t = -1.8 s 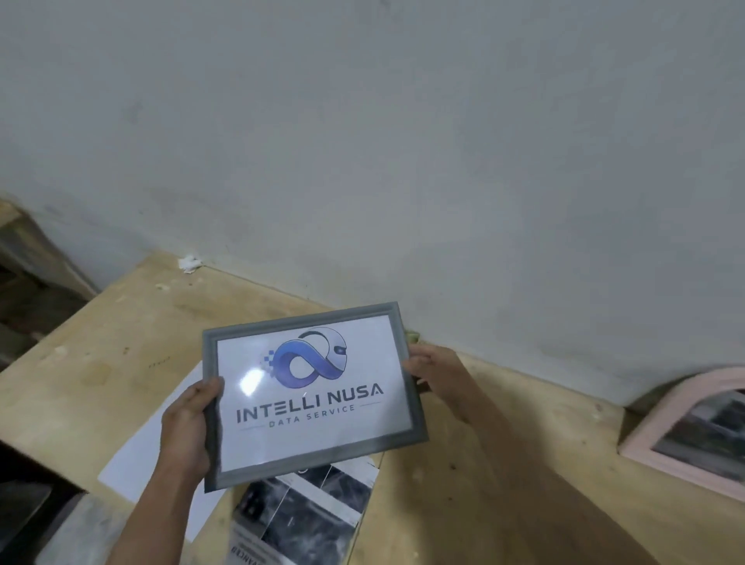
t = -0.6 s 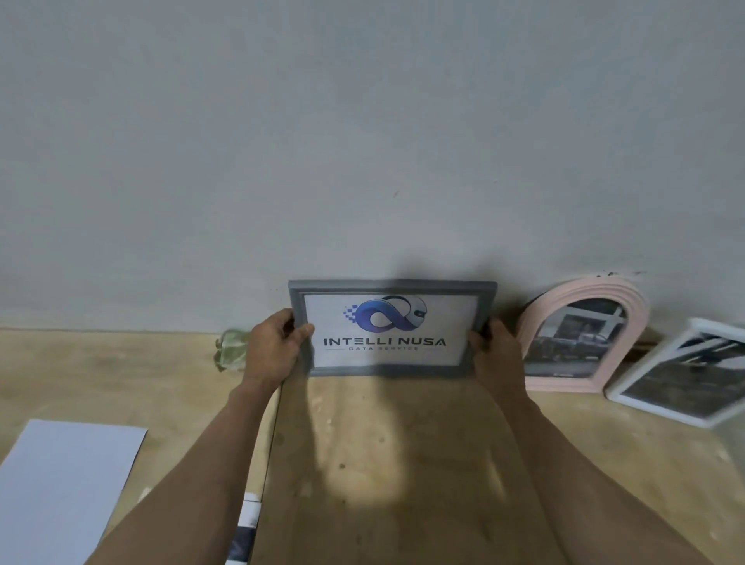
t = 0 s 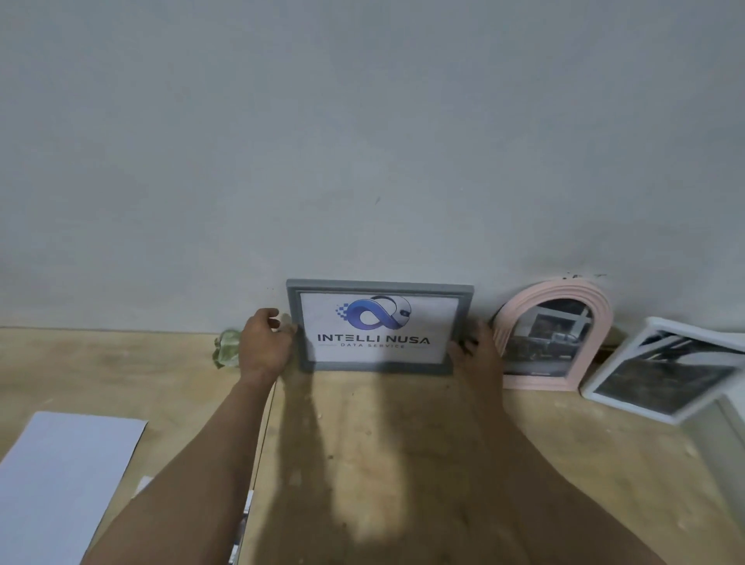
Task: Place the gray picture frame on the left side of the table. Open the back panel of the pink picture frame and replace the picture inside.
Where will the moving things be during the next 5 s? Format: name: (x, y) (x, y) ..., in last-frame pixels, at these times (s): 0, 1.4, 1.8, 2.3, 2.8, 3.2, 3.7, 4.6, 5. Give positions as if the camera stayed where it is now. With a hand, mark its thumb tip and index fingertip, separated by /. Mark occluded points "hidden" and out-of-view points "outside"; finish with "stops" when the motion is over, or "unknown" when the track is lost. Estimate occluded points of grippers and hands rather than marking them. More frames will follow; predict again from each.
pink arched picture frame: (549, 335) (533, 342) (516, 373) (415, 435) (391, 545) outside outside outside outside
brown arched back panel: hidden hidden hidden (433, 453) outside outside outside outside outside
arched dark photo with white back: (547, 338) (538, 343) (524, 376) hidden hidden hidden hidden outside outside
left hand: (293, 324)/(277, 314) (518, 322)/(519, 317) (488, 354)/(490, 346) (399, 422)/(407, 427) (296, 550)/(337, 557) outside (305, 560)/outside (333, 560)/(341, 561) outside
right hand: (449, 346)/(466, 322) (592, 344)/(613, 307) (595, 356)/(588, 352) (450, 519)/(445, 480) outside outside outside outside outside

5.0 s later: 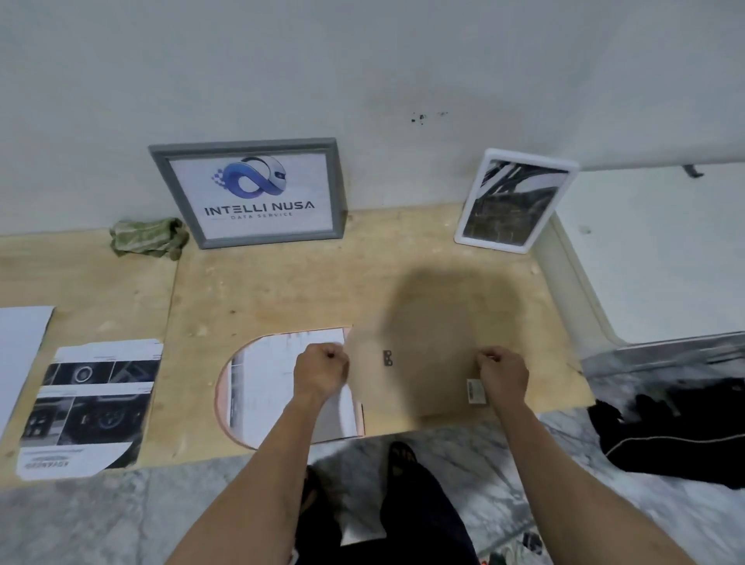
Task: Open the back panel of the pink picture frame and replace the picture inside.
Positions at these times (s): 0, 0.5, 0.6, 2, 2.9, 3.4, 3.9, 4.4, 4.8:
brown arched back panel: (416, 361) (442, 364) stops
arched dark photo with white back: (285, 387) (285, 387) (285, 387) (287, 364) outside stops
arched car brochure cutout: (91, 409) (91, 409) (91, 409) (91, 409) (91, 409) (91, 409) (85, 420) (132, 366) (242, 340)
dark cutout with white blocks: hidden hidden hidden hidden hidden hidden hidden (116, 450) (205, 413)
left hand: (337, 361)/(348, 373) (345, 352)/(352, 364) (316, 358)/(325, 367) (219, 387)/(220, 382) outside outside (32, 490)/(30, 495) (56, 418)/(61, 421) (174, 363)/(170, 366)
right hand: (482, 356)/(475, 354) (501, 356)/(492, 352) (464, 355)/(456, 358) (334, 343)/(333, 344) outside (29, 336)/(41, 330) (118, 371)/(125, 363) (170, 316)/(169, 321) (292, 310)/(290, 316)

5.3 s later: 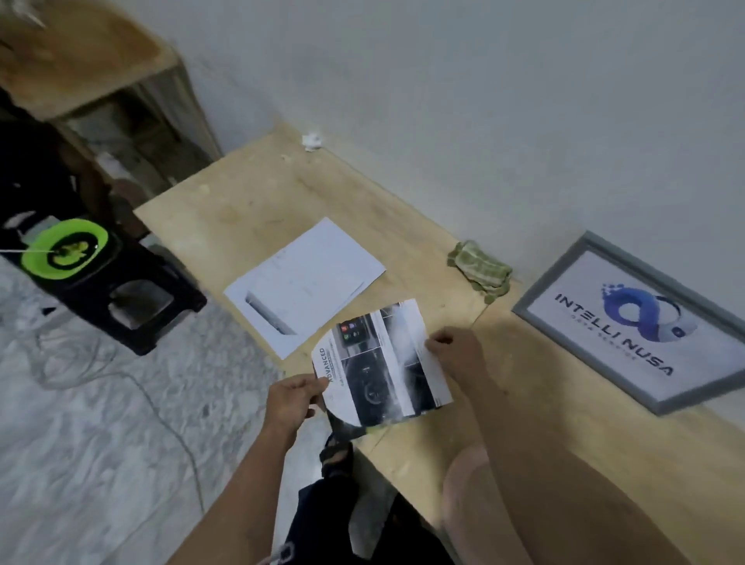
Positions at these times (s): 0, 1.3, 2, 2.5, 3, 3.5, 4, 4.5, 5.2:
pink arched picture frame: (480, 507) (480, 507) (480, 507) (480, 507) (480, 507) (480, 507) (480, 507) (480, 507) (515, 502)
brown arched back panel: outside outside outside outside outside outside (586, 547) (530, 542) (554, 534)
arched car brochure cutout: (380, 365) (520, 475) (511, 524) (513, 520) (506, 505) (506, 505) (506, 505) (506, 505) hidden
dark cutout with white blocks: (348, 429) (348, 356) stops
left hand: (327, 381)/(326, 384) (466, 431)/(476, 438) (477, 469)/(481, 475) (512, 454)/(500, 459) outside outside (507, 456)/(516, 449) (462, 462)/(463, 452) (472, 473)/(481, 460)
right hand: (430, 347)/(431, 352) (596, 520)/(595, 521) outside outside outside outside outside outside outside

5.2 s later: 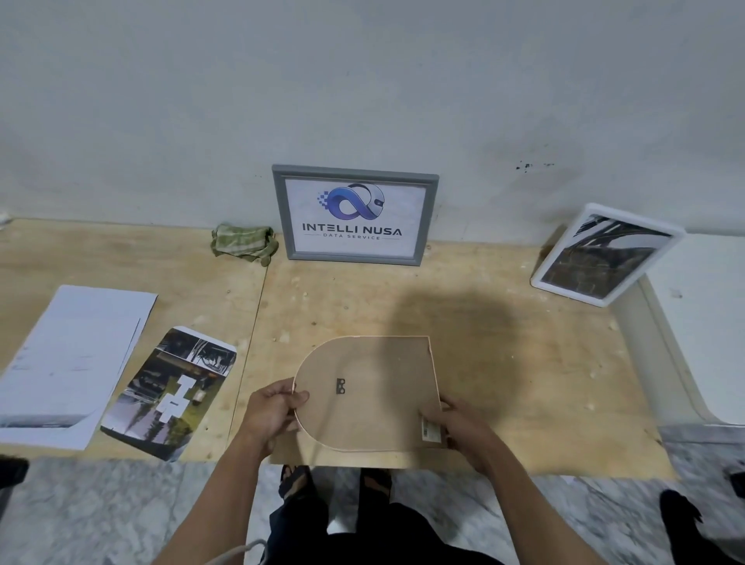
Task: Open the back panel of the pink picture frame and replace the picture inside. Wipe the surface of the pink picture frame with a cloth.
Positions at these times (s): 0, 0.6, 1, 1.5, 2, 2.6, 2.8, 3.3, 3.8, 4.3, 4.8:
pink arched picture frame: (368, 394) (380, 380) (387, 375) (344, 301) (302, 291) (187, 317) (156, 318) (170, 335) (249, 370) (285, 402) (283, 398)
brown arched back panel: (368, 394) (380, 380) (388, 376) hidden hidden hidden hidden hidden hidden hidden hidden
arched car brochure cutout: hidden hidden hidden (343, 293) (303, 288) (196, 316) (167, 319) (183, 338) (255, 369) (286, 398) (285, 397)
green striped cloth: (244, 242) (244, 242) (244, 242) (244, 242) (244, 242) (244, 242) (236, 237) (245, 253) (362, 322) (374, 333) (296, 329)
left hand: (307, 400)/(309, 386) (332, 403)/(328, 348) (320, 361)/(322, 357) (308, 267)/(316, 282) (231, 306)/(246, 310) (122, 327)/(134, 323) (96, 319)/(105, 316) (120, 331)/(128, 332) (203, 373)/(208, 369) (243, 403)/(242, 397) (239, 401)/(240, 388)
right hand: (419, 411)/(416, 398) (438, 371)/(430, 378) (436, 347)/(431, 349) (346, 338)/(361, 339) (368, 264)/(373, 286) (231, 261)/(247, 275) (223, 246)/(237, 231) (244, 229)/(238, 241) (348, 305)/(353, 303) (381, 342)/(388, 304) (310, 343)/(293, 307)

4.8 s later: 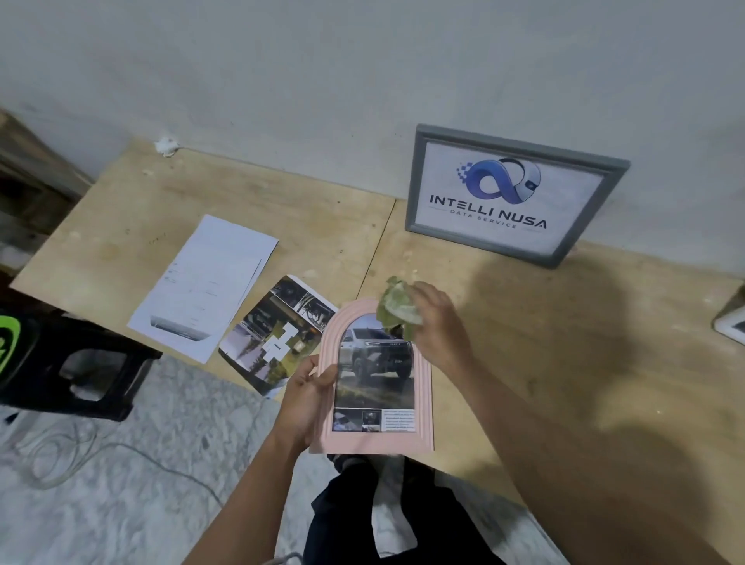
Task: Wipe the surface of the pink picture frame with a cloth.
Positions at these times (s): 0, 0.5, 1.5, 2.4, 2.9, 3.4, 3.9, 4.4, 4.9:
pink arched picture frame: (375, 377) (374, 378) (378, 377) (381, 375) (383, 376) (383, 375) (376, 362) (384, 365) (384, 365)
arched car brochure cutout: (375, 374) (374, 374) (377, 368) (380, 371) (382, 372) (382, 369) (375, 358) (380, 360) (382, 363)
green striped cloth: (398, 308) (406, 425) (354, 376) (400, 423) (417, 369) (373, 430) (369, 383) (401, 382) (402, 359)
left hand: (335, 368)/(338, 356) (336, 371)/(339, 362) (333, 371)/(338, 377) (332, 367)/(342, 378) (332, 363)/(341, 375) (334, 361)/(345, 371) (328, 346)/(337, 358) (335, 346)/(342, 359) (341, 345)/(345, 361)
right hand: (413, 330)/(404, 288) (425, 429)/(397, 401) (373, 391)/(343, 370) (423, 418)/(395, 420) (443, 396)/(421, 381) (377, 432)/(348, 405) (394, 412)/(355, 386) (388, 344)/(406, 305) (415, 356)/(409, 328)

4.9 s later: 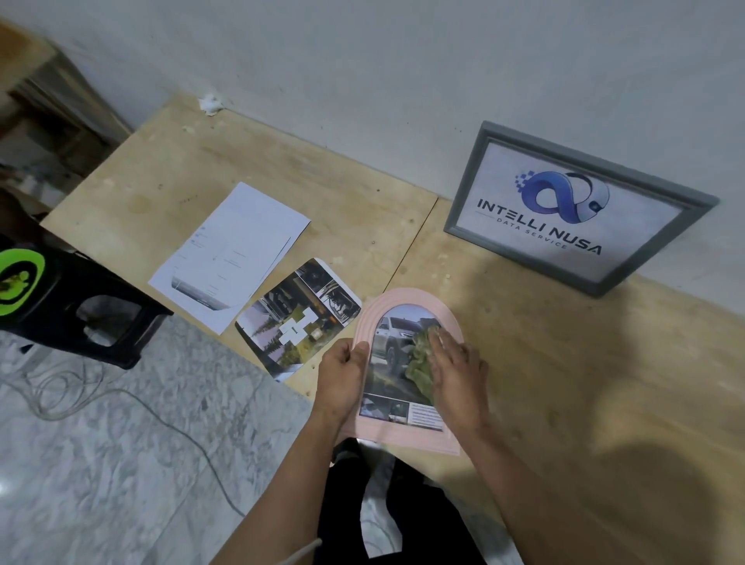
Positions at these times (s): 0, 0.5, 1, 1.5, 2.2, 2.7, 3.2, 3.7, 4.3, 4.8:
pink arched picture frame: (405, 372) (404, 357) (399, 355) (404, 341) (368, 290) (400, 243) (308, 209) (245, 187) (277, 202) (305, 193)
arched car brochure cutout: (403, 368) (404, 353) (399, 349) (403, 336) (367, 286) (395, 242) (306, 206) (245, 184) (276, 199) (304, 190)
green striped cloth: (421, 366) (387, 400) (375, 376) (373, 356) (398, 334) (374, 174) (310, 122) (256, 236) (372, 177) (365, 166)
left hand: (363, 342)/(365, 359) (359, 332)/(364, 348) (358, 326)/(362, 342) (355, 328)/(364, 339) (310, 279)/(324, 292) (329, 224)/(340, 248) (232, 195)/(251, 218) (193, 176)/(199, 188) (230, 190)/(233, 203) (260, 189)/(264, 196)
right hand: (436, 366)/(435, 335) (401, 402)/(386, 387) (390, 388)/(376, 368) (393, 362)/(371, 345) (422, 347)/(405, 335) (400, 194)/(378, 156) (347, 151)/(305, 99) (273, 237)/(246, 214) (378, 170)/(366, 156) (374, 160)/(373, 165)

